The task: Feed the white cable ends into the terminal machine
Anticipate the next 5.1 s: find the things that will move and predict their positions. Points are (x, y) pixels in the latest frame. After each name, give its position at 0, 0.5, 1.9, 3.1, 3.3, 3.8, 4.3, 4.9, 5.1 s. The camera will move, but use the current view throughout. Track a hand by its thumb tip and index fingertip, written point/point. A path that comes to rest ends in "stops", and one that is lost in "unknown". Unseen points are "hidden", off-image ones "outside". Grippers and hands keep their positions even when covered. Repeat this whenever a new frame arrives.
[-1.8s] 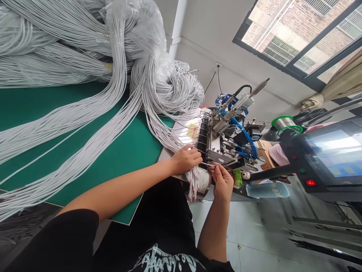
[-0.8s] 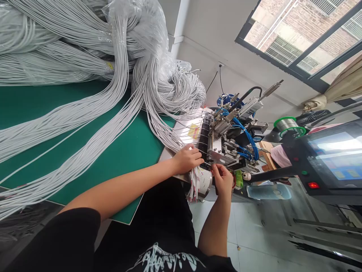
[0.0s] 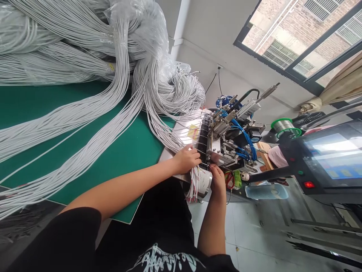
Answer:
left hand: (196, 161)/(197, 162) (197, 160)/(200, 159) (200, 162)/(198, 164) (197, 162)/(198, 162) (197, 162)/(198, 163) (196, 162)/(198, 162) (199, 159)/(209, 158) (200, 160)/(203, 160) (200, 161)/(202, 162)
right hand: (211, 165)/(212, 170) (217, 171)/(215, 173) (221, 169)/(217, 166) (211, 165)/(211, 169) (211, 165)/(211, 170) (214, 168)/(213, 172) (206, 176)/(206, 171) (217, 168)/(215, 165) (216, 168)/(214, 165)

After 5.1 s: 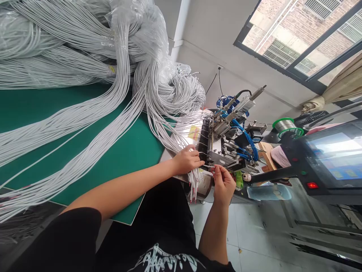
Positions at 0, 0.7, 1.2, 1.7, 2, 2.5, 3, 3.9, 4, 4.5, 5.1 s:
left hand: (200, 161)/(203, 162) (199, 160)/(204, 162) (200, 161)/(202, 163) (199, 161)/(201, 162) (196, 160)/(200, 161) (200, 159)/(204, 160) (200, 162)/(206, 163) (199, 161)/(197, 164) (199, 160)/(199, 164) (198, 161)/(200, 164) (195, 161)/(195, 163)
right hand: (217, 169)/(214, 166) (213, 169)/(213, 168) (212, 166)/(212, 170) (212, 165)/(212, 171) (216, 169)/(214, 173) (207, 181)/(205, 171) (210, 177)/(208, 173) (223, 172)/(219, 168) (222, 171)/(218, 169) (213, 168)/(213, 168) (212, 166)/(213, 172)

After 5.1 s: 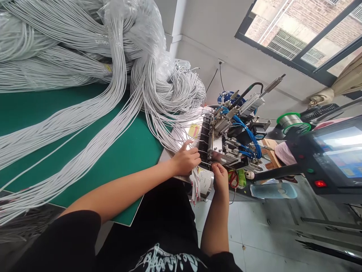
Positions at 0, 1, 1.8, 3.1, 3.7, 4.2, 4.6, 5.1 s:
single white cable: hidden hidden (201, 167) (210, 165) (208, 164) (208, 164) (207, 164) hidden
left hand: (195, 160)/(195, 162) (202, 161)/(204, 158) (201, 160)/(206, 158) (201, 160)/(205, 162) (197, 161)/(203, 161) (196, 162)/(203, 161) (197, 161)/(201, 161) (197, 160)/(206, 154)
right hand: (213, 164)/(214, 171) (219, 170)/(216, 173) (202, 167)/(202, 168) (218, 166)/(215, 168) (213, 165)/(212, 170) (213, 164)/(214, 170) (213, 165)/(212, 171) (224, 172)/(221, 175)

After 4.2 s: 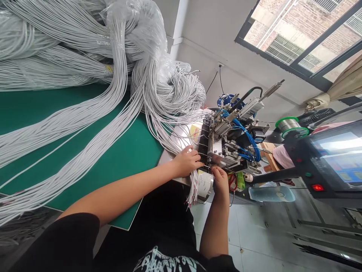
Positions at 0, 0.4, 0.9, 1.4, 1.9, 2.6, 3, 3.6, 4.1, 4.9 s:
single white cable: hidden hidden hidden (201, 168) (201, 167) (208, 167) (209, 168) (207, 166) (207, 166) hidden
left hand: (195, 165)/(202, 164) (197, 164)/(200, 164) (196, 162)/(206, 157) (199, 162)/(211, 158) (199, 162)/(209, 158) (201, 163)/(198, 164) (197, 162)/(202, 164) (195, 163)/(200, 164) (194, 164)/(199, 164) (194, 161)/(196, 158)
right hand: (212, 167)/(213, 173) (213, 168)/(212, 174) (223, 175)/(220, 178) (203, 170)/(203, 167) (204, 169)/(203, 168) (220, 171)/(217, 166) (216, 171)/(214, 169) (213, 167)/(213, 173) (213, 168)/(212, 172) (218, 170)/(216, 175)

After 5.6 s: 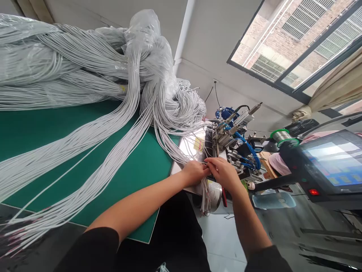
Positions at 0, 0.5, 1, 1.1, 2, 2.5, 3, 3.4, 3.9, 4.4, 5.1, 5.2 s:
right hand: (210, 164)/(206, 162) (206, 155)/(206, 156) (209, 159)/(208, 159) (212, 163)/(210, 163) (223, 182)/(220, 182) (226, 177)/(222, 175) (224, 178)/(219, 176) (221, 178)/(219, 180) (219, 177)/(219, 181) (219, 177)/(219, 181) (222, 190)/(219, 193) (218, 196)/(215, 196)

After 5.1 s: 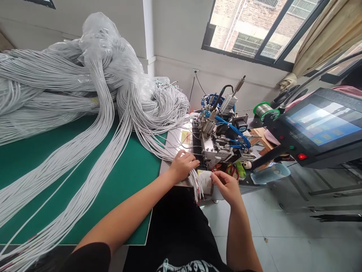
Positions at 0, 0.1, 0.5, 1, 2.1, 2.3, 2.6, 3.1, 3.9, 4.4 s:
single white cable: hidden hidden (205, 178) (208, 167) (206, 165) (204, 165) (204, 165) hidden hidden hidden
single white cable: hidden hidden hidden hidden hidden hidden hidden hidden (207, 173) (210, 165)
right hand: (212, 176)/(211, 179) (207, 183)/(206, 184) (210, 184)/(209, 186) (218, 165)/(216, 168) (211, 166)/(211, 168) (210, 164)/(211, 169) (210, 164)/(211, 169) (215, 168)/(214, 174) (215, 177)/(214, 181) (218, 164)/(215, 163)

